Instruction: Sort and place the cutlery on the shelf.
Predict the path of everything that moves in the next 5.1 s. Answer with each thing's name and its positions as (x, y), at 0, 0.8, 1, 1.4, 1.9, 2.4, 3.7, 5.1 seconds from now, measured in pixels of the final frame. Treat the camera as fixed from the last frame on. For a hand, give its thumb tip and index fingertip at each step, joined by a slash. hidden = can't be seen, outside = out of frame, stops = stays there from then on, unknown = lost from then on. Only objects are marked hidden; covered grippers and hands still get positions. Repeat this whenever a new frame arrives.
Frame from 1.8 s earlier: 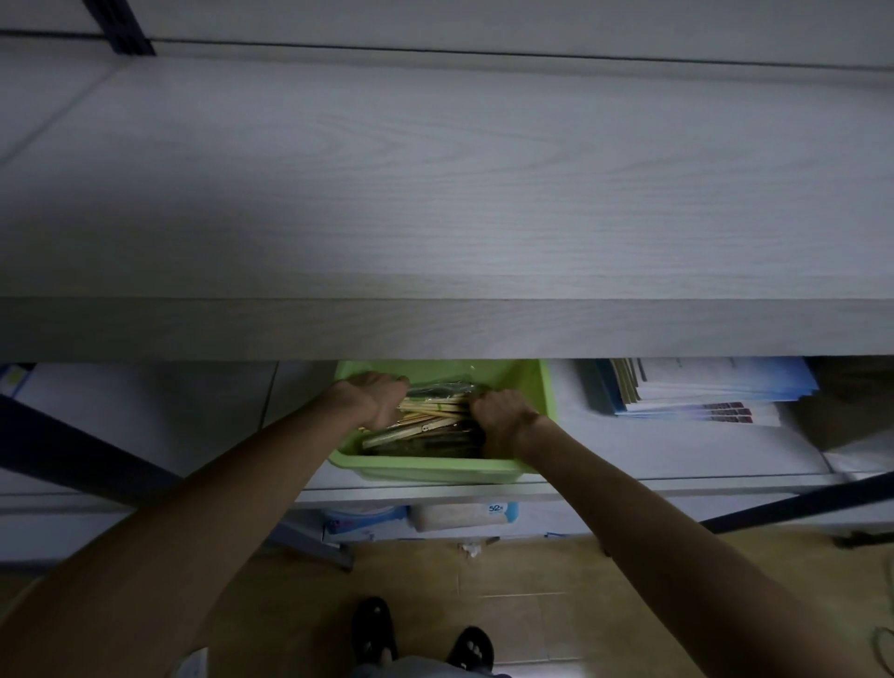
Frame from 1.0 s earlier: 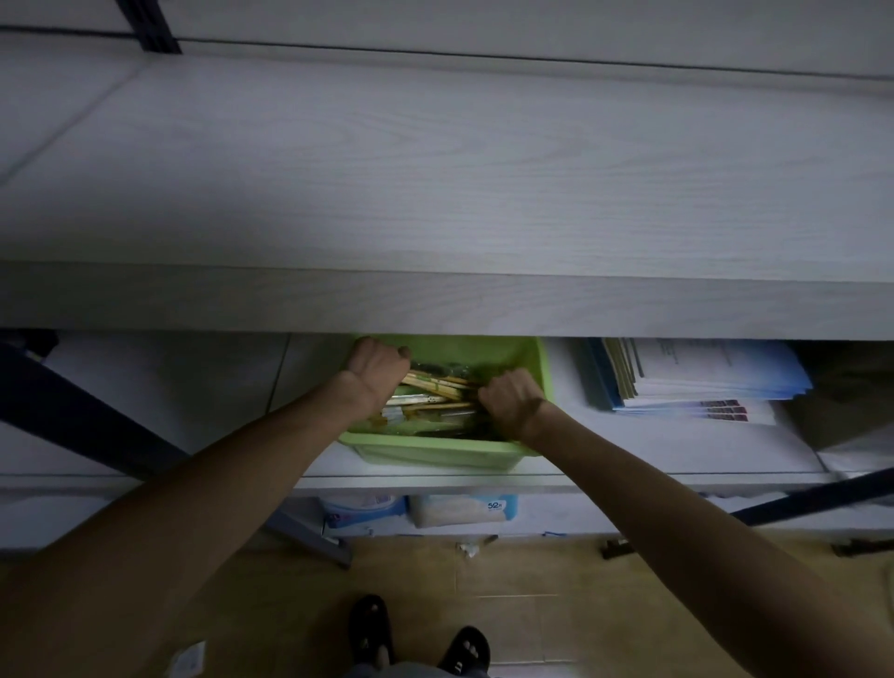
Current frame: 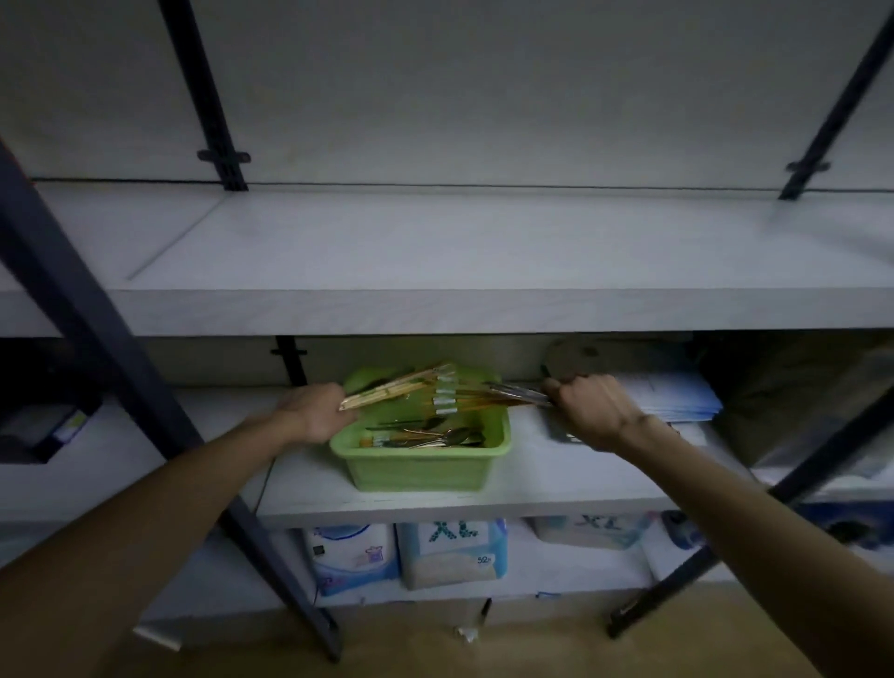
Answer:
bunch of pale wrapped chopsticks and spoons: (391, 389) outside outside outside outside outside outside outside
bunch of brown chopsticks and spoons: (500, 396) outside outside outside outside outside outside outside
left hand: (361, 412)/(338, 421) outside/(883, 368) outside outside outside outside outside outside
right hand: (543, 400)/(549, 394) outside outside outside outside outside outside outside

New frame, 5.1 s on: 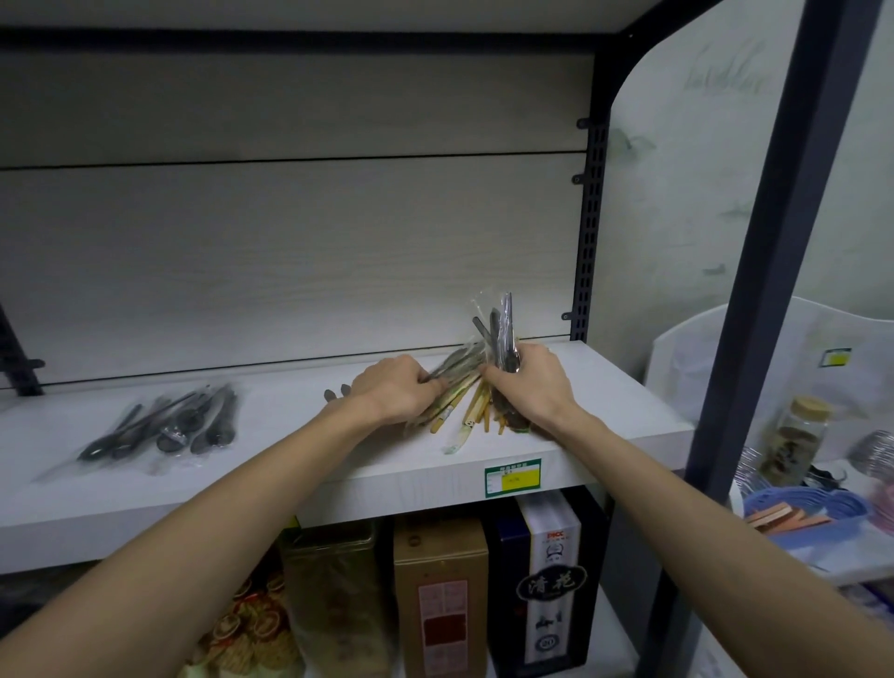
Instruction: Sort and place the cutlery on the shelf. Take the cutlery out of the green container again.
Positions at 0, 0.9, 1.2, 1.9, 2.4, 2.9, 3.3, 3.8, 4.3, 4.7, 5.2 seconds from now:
bunch of pale wrapped chopsticks and spoons: (447, 389) (435, 388) (416, 400) (416, 400) (416, 400) (463, 391) (483, 398) (484, 393) (484, 393) hidden hidden
bunch of brown chopsticks and spoons: (496, 375) (495, 377) (486, 398) (486, 398) (486, 398) (498, 387) (508, 390) (510, 390) (510, 390) hidden hidden
left hand: (449, 373)/(422, 408) (417, 363)/(420, 386) (336, 371)/(347, 368) (220, 386)/(210, 369) (344, 374)/(346, 367) (466, 400)/(448, 399) (478, 394)/(475, 400) (316, 405)/(311, 391) (202, 415)/(222, 390) outside outside
right hand: (485, 363)/(499, 380) (485, 356)/(494, 370) (396, 349)/(412, 363) (242, 370)/(274, 389) (403, 323)/(399, 345) (499, 382)/(527, 376) (525, 381)/(517, 383) (342, 393)/(343, 386) (259, 384)/(280, 378) outside outside

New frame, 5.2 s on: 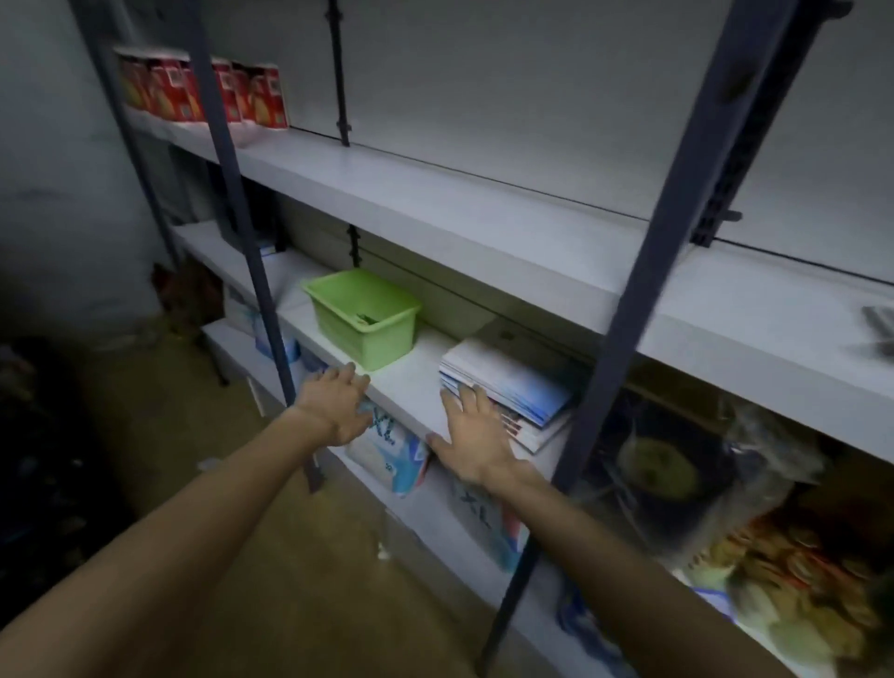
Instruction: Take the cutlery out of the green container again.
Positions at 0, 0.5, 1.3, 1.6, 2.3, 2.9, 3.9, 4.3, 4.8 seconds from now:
bunch of yellow chopsticks with a spoon: hidden hidden hidden hidden (360, 328) (369, 323) stops
left hand: (375, 408)/(367, 371) (309, 314)/(310, 298) (345, 318)/(365, 306) (348, 331)/(365, 316) (346, 327)/(348, 325) (355, 319)/(359, 318) (352, 312)/(357, 312) (357, 302)/(361, 300) (351, 315)/(357, 311)
right hand: (431, 430)/(447, 389) (333, 323)/(346, 311) (361, 339)/(380, 325) (355, 343)/(387, 324) (368, 341)/(386, 339) (375, 342)/(393, 338) (353, 334)/(382, 330) (356, 337)/(375, 339) (356, 336)/(368, 331)

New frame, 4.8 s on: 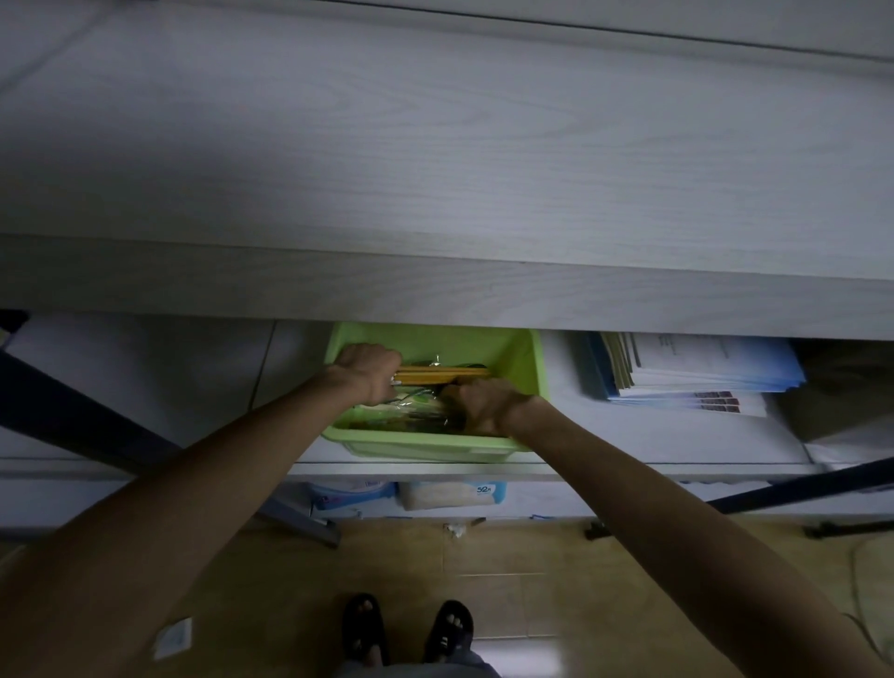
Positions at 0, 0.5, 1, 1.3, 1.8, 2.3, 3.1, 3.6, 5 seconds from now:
bunch of yellow chopsticks with a spoon: (433, 375) (436, 374) (424, 374) (418, 365) (433, 342) (426, 364) outside outside outside
bunch of wrapped spoons with a chopstick: (440, 405) (447, 406) (446, 398) (442, 389) (462, 384) (502, 381) outside outside outside
left hand: (395, 389)/(388, 373) (406, 386)/(392, 382) (382, 375)/(386, 377) (384, 362)/(383, 362) (388, 347)/(379, 355) (376, 367)/(374, 373) outside outside outside
right hand: (451, 422)/(443, 395) (468, 415)/(474, 402) (471, 391)/(477, 384) (469, 387)/(481, 383) (490, 380)/(523, 380) (530, 388)/(567, 400) outside outside outside

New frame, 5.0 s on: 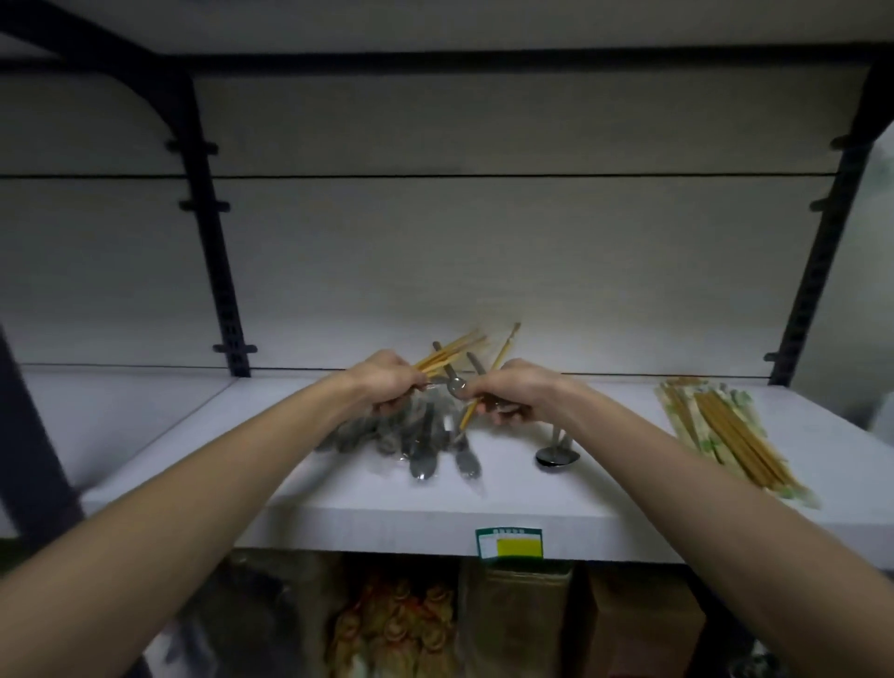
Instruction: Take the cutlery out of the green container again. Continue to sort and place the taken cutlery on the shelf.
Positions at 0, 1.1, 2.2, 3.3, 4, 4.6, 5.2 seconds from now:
bunch of yellow chopsticks with a spoon: (444, 356) (444, 381) (395, 357) (678, 432) (722, 463) hidden hidden
bunch of wrapped spoons with a chopstick: (482, 384) (486, 395) (464, 391) (480, 415) hidden hidden hidden
left hand: (422, 380)/(418, 392) (428, 386)/(414, 393) (383, 364)/(365, 379) (676, 436)/(653, 430) (544, 427)/(539, 398) outside outside
right hand: (458, 398)/(478, 405) (476, 391)/(488, 404) (451, 401)/(471, 407) (695, 432)/(701, 420) (592, 415)/(604, 377) outside outside

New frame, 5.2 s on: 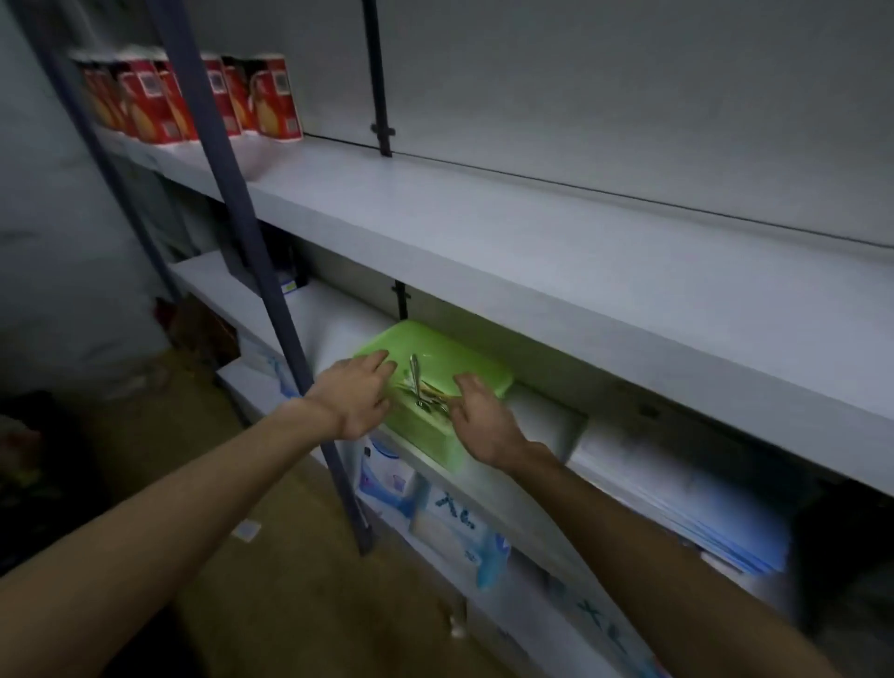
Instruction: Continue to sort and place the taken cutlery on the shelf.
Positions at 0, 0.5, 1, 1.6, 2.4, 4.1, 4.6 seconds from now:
bunch of wrapped chopsticks and metal spoons: (422, 389) (422, 389) (436, 393) (433, 405) (436, 393) (436, 349) hidden
small bunch of metal spoons: hidden hidden (443, 411) (448, 408) (452, 386) (461, 369) (455, 378)
left hand: (395, 392)/(394, 352) (398, 364)/(406, 346) (408, 390)/(437, 375) (415, 389)/(432, 378) (410, 383)/(409, 382) (406, 328)/(418, 323) unknown
right hand: (451, 399)/(457, 382) (433, 412)/(457, 392) (448, 416)/(470, 403) (437, 420)/(460, 418) (461, 393)/(473, 386) (469, 383)/(484, 372) (466, 387)/(481, 392)

